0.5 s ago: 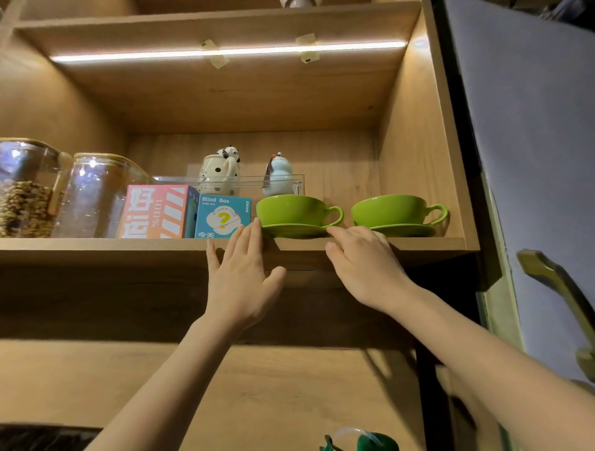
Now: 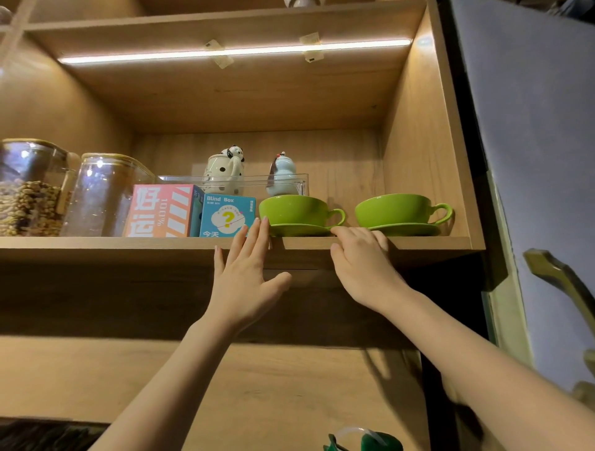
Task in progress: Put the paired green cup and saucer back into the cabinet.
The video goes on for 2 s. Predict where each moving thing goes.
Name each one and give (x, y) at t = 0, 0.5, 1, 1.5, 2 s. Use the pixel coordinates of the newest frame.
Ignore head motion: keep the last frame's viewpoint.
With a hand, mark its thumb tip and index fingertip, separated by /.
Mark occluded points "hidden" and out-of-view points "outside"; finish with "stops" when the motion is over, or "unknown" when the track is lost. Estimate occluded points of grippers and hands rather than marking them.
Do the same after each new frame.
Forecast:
left hand: (286, 273)/(265, 209) (302, 235)/(279, 185) (397, 249)/(372, 211) (394, 257)/(384, 207) (374, 250)/(365, 193)
right hand: (334, 237)/(327, 229) (413, 222)/(403, 191) (429, 251)/(425, 207) (432, 252)/(430, 210) (430, 252)/(431, 211)

